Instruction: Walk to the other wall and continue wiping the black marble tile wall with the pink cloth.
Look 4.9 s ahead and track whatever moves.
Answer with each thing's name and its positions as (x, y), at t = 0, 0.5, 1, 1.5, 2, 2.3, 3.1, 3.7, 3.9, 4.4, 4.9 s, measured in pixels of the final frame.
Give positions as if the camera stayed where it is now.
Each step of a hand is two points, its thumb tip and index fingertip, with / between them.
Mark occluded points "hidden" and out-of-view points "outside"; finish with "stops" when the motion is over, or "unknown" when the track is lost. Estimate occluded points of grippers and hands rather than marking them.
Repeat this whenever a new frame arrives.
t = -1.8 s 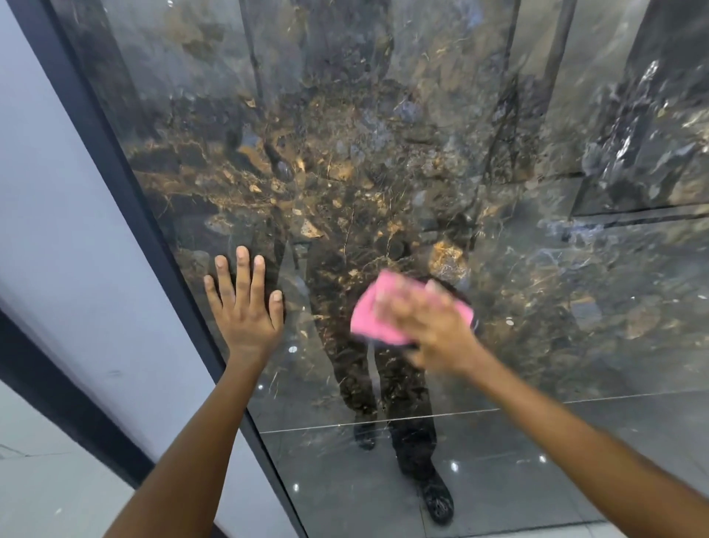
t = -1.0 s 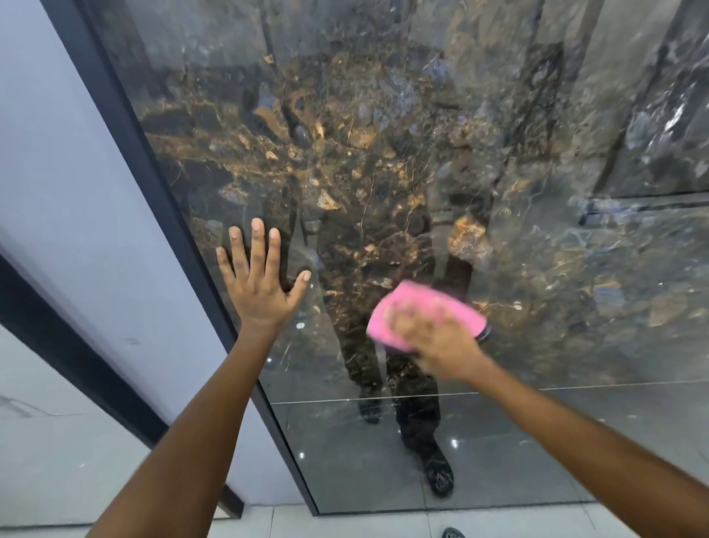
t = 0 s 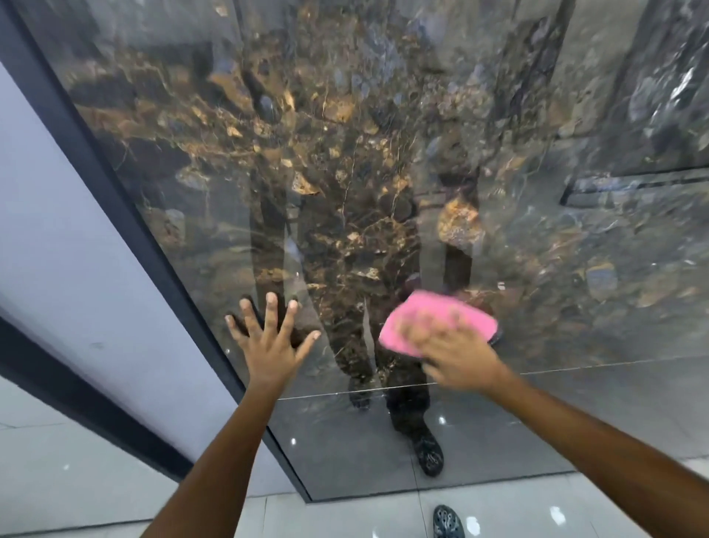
pink cloth with dark trim: (435, 325) (382, 388) (427, 379) (452, 244) outside (497, 12) outside outside outside outside (614, 99)
left hand: (317, 323)/(287, 291) (316, 327)/(289, 297) (316, 329)/(292, 299) (316, 291)/(296, 257) (330, 26)/outside outside outside outside outside outside outside
right hand: (433, 354)/(399, 327) (389, 395)/(353, 391) (430, 368)/(395, 369) (441, 265)/(409, 228) (547, 16)/outside (472, 87)/outside unknown

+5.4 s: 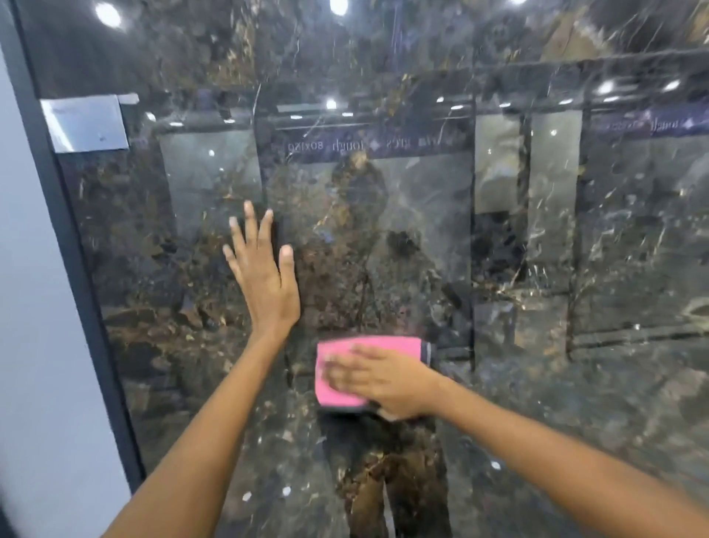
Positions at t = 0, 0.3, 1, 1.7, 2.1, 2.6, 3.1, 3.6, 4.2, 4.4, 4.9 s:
pink cloth with dark trim: (371, 373) (449, 208) (403, 304) (432, 442) (386, 431) (374, 414) (410, 454) (442, 417) (408, 524) (430, 447) (412, 501)
left hand: (285, 252)/(268, 222) (303, 302)/(278, 273) (304, 305)/(280, 276) (305, 362)/(286, 332) (307, 398)/(285, 366) (306, 398)/(285, 367) (306, 399)/(285, 369) (304, 397)/(284, 367) (300, 462)/(284, 432) (302, 464)/(287, 435) (303, 466)/(289, 436)
right hand: (381, 387)/(337, 363) (437, 226)/(428, 176) (391, 350)/(371, 313) (436, 458)/(396, 432) (386, 450)/(347, 429) (377, 445)/(341, 426) (410, 474)/(372, 450) (433, 458)/(404, 428) (432, 522)/(392, 518) (419, 457)/(394, 443) (420, 511)/(378, 497)

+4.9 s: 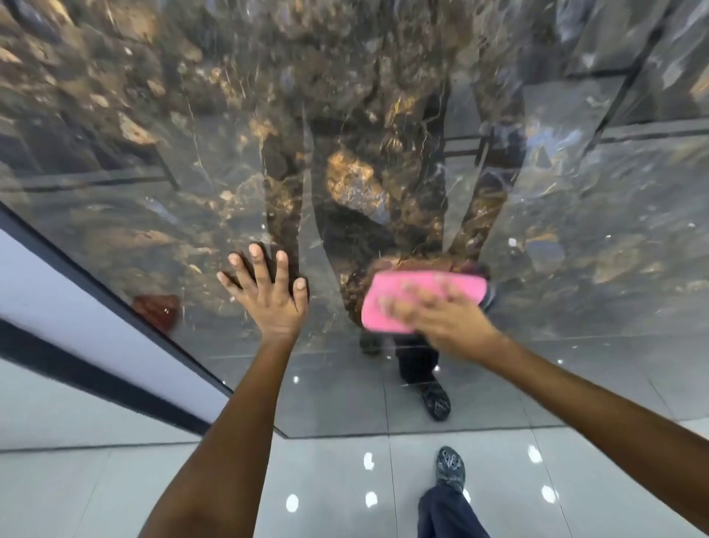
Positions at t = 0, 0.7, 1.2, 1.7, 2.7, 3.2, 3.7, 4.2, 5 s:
pink cloth with dark trim: (424, 301) (438, 340) (489, 195) outside hidden hidden hidden outside (631, 172)
left hand: (296, 270)/(272, 238) (296, 267)/(273, 235) (366, 103)/(326, 19) unknown
right hand: (430, 309)/(386, 298) (472, 343)/(414, 337) (484, 234)/(436, 178) outside unknown

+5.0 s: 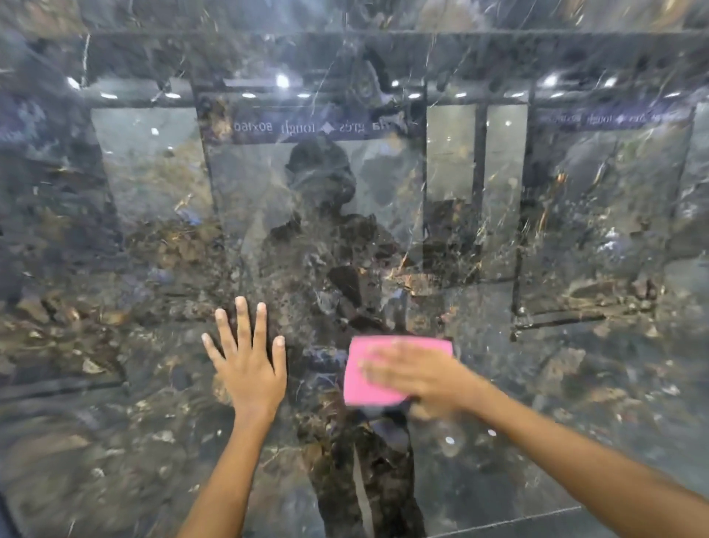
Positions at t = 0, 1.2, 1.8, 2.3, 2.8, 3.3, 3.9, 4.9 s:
pink cloth with dark trim: (398, 372) (416, 310) (457, 335) (436, 311) (392, 330) (419, 373) (364, 422) (438, 468)
left hand: (274, 333)/(253, 299) (278, 338)/(252, 305) (277, 410)/(252, 381) (276, 413)/(252, 384) (285, 416)/(255, 387) (284, 415)/(255, 388) (292, 418)/(257, 388) (334, 486)/(290, 453)
right hand: (408, 386)/(365, 361) (401, 333)/(389, 297) (436, 361)/(442, 312) (406, 348)/(409, 311) (378, 347)/(376, 314) (415, 393)/(397, 364) (360, 452)/(328, 436) (446, 497)/(401, 480)

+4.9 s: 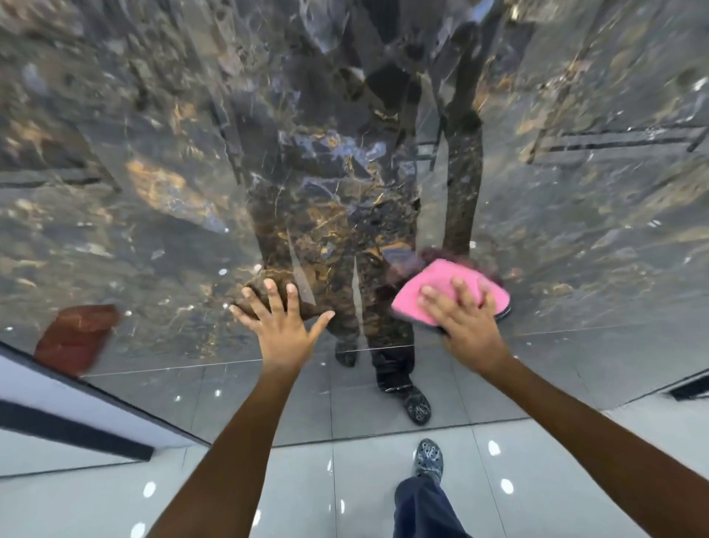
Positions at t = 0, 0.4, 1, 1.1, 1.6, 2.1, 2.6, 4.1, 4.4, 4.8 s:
pink cloth with dark trim: (450, 295) (436, 287) outside (454, 90) outside hidden outside outside (559, 173) (561, 233)
left hand: (331, 305)/(277, 274) (330, 306)/(280, 272) outside outside unknown
right hand: (451, 320)/(406, 304) (440, 297)/(403, 273) (502, 22)/outside (430, 138)/(393, 49) outside unknown

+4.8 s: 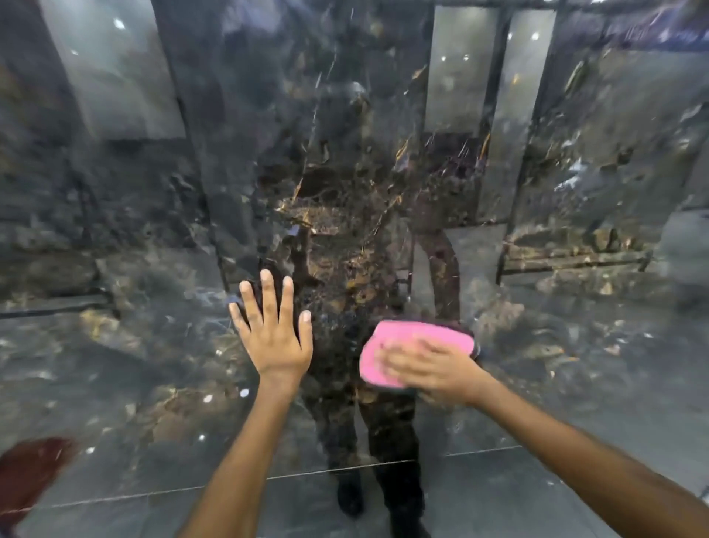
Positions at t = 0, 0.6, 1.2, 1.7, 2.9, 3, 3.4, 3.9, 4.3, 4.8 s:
pink cloth with dark trim: (415, 354) (400, 380) (420, 330) (434, 356) (376, 466) (399, 473) (400, 439) (415, 335) (461, 189) (535, 79)
left hand: (302, 306)/(279, 273) (309, 310)/(280, 275) (309, 309)/(278, 274) (307, 386)/(282, 353) (308, 389)/(282, 364) (309, 389)/(283, 364) (308, 385)/(284, 361) (354, 238)/(335, 199) (382, 100)/(357, 44) (395, 45)/outside
right hand: (420, 366)/(383, 349) (403, 374)/(362, 354) (411, 335)/(391, 308) (433, 369)/(399, 358) (390, 471)/(350, 468) (428, 481)/(379, 479) (406, 443)/(367, 435) (409, 347)/(378, 320) (439, 222)/(432, 162) (524, 121)/(528, 39)

